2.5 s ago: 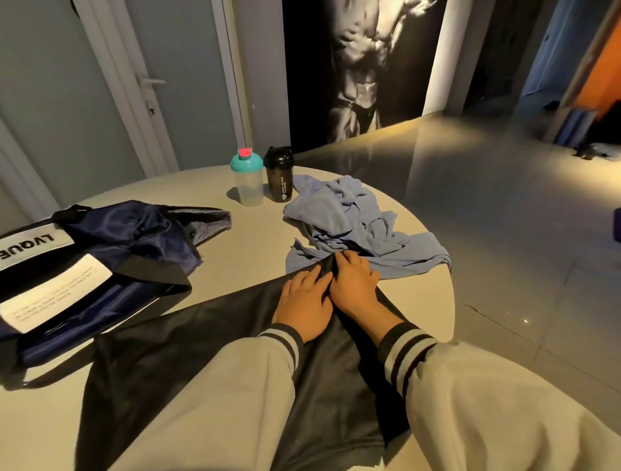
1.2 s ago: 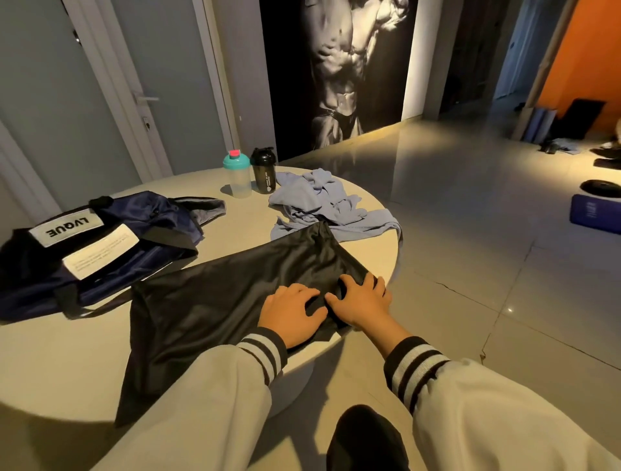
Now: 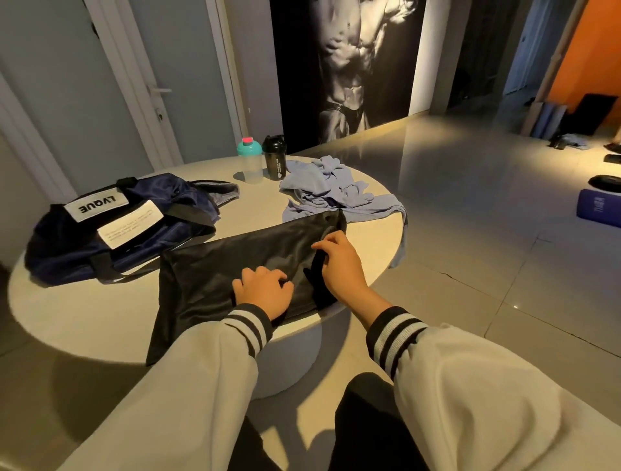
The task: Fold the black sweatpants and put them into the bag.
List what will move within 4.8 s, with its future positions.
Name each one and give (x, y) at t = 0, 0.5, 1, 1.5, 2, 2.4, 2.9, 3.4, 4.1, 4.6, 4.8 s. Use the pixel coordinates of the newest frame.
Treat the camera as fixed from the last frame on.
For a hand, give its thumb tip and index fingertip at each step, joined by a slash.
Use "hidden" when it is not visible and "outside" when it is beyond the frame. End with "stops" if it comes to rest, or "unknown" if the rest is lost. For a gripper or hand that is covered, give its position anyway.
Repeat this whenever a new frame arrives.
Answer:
black sweatpants: (250, 267) (222, 276) (247, 260) (246, 260) (242, 267) (243, 267) (240, 267) (241, 263) (244, 262) (246, 264) (252, 264)
left hand: (288, 279)/(285, 275) (168, 287)/(179, 284) (215, 276)/(224, 266) (202, 278)/(215, 270) (209, 282)/(210, 271) (201, 297)/(209, 276) (247, 299)/(251, 291) (253, 300)/(253, 287) (253, 297)/(253, 293) (213, 262)/(221, 256) (209, 261)/(212, 256)
right hand: (327, 259)/(315, 245) (180, 314)/(168, 283) (237, 284)/(239, 277) (235, 279)/(233, 272) (214, 307)/(205, 301) (230, 298)/(231, 288) (261, 297)/(255, 291) (267, 295)/(264, 292) (262, 293)/(261, 288) (255, 270)/(259, 278) (230, 258)/(234, 246)

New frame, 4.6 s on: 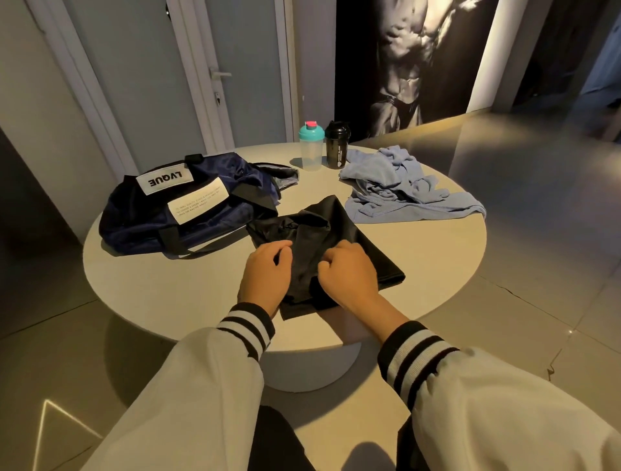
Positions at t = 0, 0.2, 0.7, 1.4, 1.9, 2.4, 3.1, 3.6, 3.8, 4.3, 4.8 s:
left hand: (284, 247)/(291, 242) (276, 245)/(277, 241) (260, 241)/(263, 231) (265, 239)/(267, 229) (261, 243)/(257, 231) (274, 251)/(280, 244) (317, 293)/(316, 280) (315, 293)/(315, 285) (319, 294)/(317, 289) (299, 270)/(301, 271) (305, 278)/(304, 261)
right hand: (328, 261)/(331, 269) (299, 244)/(302, 232) (266, 233)/(257, 227) (270, 255)/(265, 241) (272, 254)/(271, 236) (296, 253)/(301, 244) (335, 280)/(332, 274) (340, 286)/(338, 285) (350, 283)/(340, 287) (331, 291)/(330, 276) (333, 248)/(326, 246)

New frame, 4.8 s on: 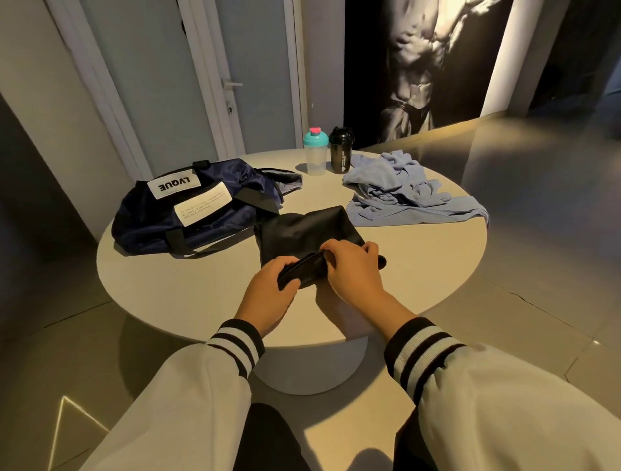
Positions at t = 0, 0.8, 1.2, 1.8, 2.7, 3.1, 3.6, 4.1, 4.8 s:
black sweatpants: (312, 243) (302, 256) (328, 259) (326, 258) (313, 244) stops
left hand: (300, 278)/(300, 261) (282, 244)/(278, 242) (322, 244)/(323, 243) (304, 245)/(302, 235) (285, 227)/(280, 214) (288, 245)/(289, 223) (292, 245)/(295, 240) (302, 252)/(298, 242) (321, 252)/(318, 244)
right hand: (327, 249)/(321, 247) (326, 251)/(318, 235) (346, 243)/(349, 237) (349, 240)/(348, 222) (352, 235)/(350, 233) (355, 234)/(355, 221) (353, 239)/(363, 227) (351, 241)/(356, 227) (355, 246)/(359, 234)

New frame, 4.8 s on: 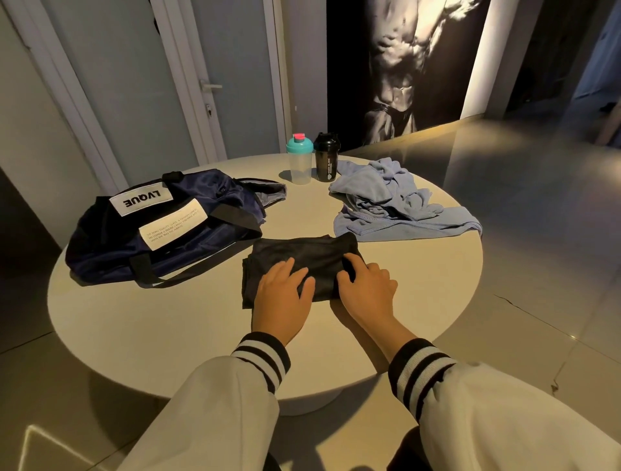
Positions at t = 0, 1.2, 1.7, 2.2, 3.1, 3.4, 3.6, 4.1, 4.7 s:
black sweatpants: (303, 269) (307, 270) (303, 269) (294, 270) (297, 278) (300, 280) (300, 282) (273, 247) (204, 170)
left hand: (309, 277)/(305, 267) (281, 271)/(290, 260) (281, 277)/(293, 257) (282, 270)/(279, 244) (293, 277)/(283, 254) (284, 279)/(274, 259) (281, 277)/(275, 260) (264, 246)/(258, 219) (198, 168)/(188, 148)
right hand: (346, 268)/(349, 253) (297, 284)/(299, 262) (309, 295)/(312, 265) (304, 275)/(292, 269) (303, 268)/(305, 243) (303, 275)/(305, 251) (309, 282)/(308, 256) (284, 250)/(278, 218) (211, 171)/(212, 148)

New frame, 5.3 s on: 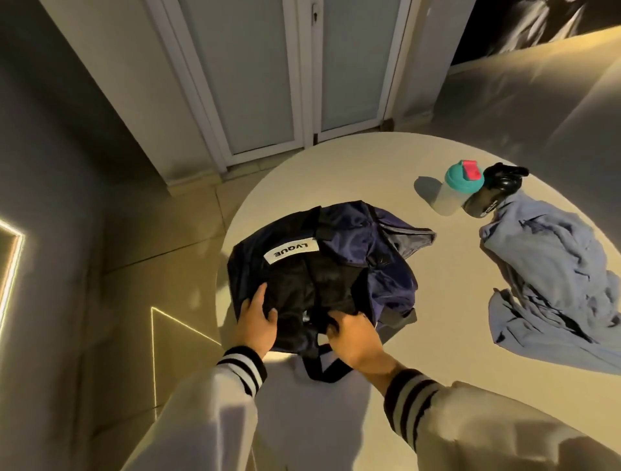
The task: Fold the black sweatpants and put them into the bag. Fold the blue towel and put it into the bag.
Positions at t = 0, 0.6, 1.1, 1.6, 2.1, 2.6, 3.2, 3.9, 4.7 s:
black sweatpants: (296, 303) (330, 291) (379, 287) (381, 288) (365, 291) hidden hidden hidden hidden
navy duffel bag: (320, 277) (318, 274) (338, 277) (347, 280) (348, 284) (321, 265) (315, 267) stops
blue towel: (563, 342) (563, 342) (563, 342) (563, 342) (563, 342) (563, 342) (563, 342) (584, 366) (577, 437)
left hand: (270, 306)/(262, 281) (317, 289)/(325, 263) (371, 297)/(379, 269) (382, 315)/(393, 283) (386, 292)/(385, 298) (345, 269)/(341, 262) (488, 344)/(489, 328) (504, 371)/(501, 345) (461, 458)/(469, 442)
right hand: (333, 328)/(327, 322) (358, 324)/(358, 308) (415, 304)/(409, 273) (426, 297)/(428, 261) (405, 293)/(405, 280) (360, 278)/(352, 261) (509, 333)/(499, 318) (519, 372)/(515, 365) (489, 458)/(480, 438)

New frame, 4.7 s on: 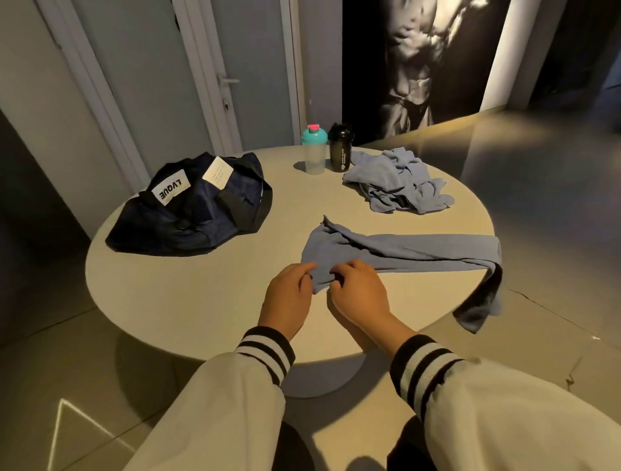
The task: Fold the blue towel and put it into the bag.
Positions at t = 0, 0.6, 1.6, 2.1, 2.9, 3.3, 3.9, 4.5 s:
blue towel: (412, 253) (396, 271) (359, 284) (351, 265) (348, 284) (331, 290) (334, 287) (320, 293)
left hand: (304, 273)/(314, 265) (282, 287)/(279, 283) (272, 286)/(264, 278) (310, 287)/(306, 267) (277, 278)/(265, 263) (230, 281)/(219, 276) (251, 293)/(247, 273) (311, 277)/(300, 261)
right hand: (336, 279)/(332, 273) (338, 267)/(339, 271) (335, 278)/(331, 271) (335, 254)/(340, 216) (294, 285)/(286, 277) (252, 298)/(242, 290) (277, 287)/(277, 274) (336, 272)/(343, 267)

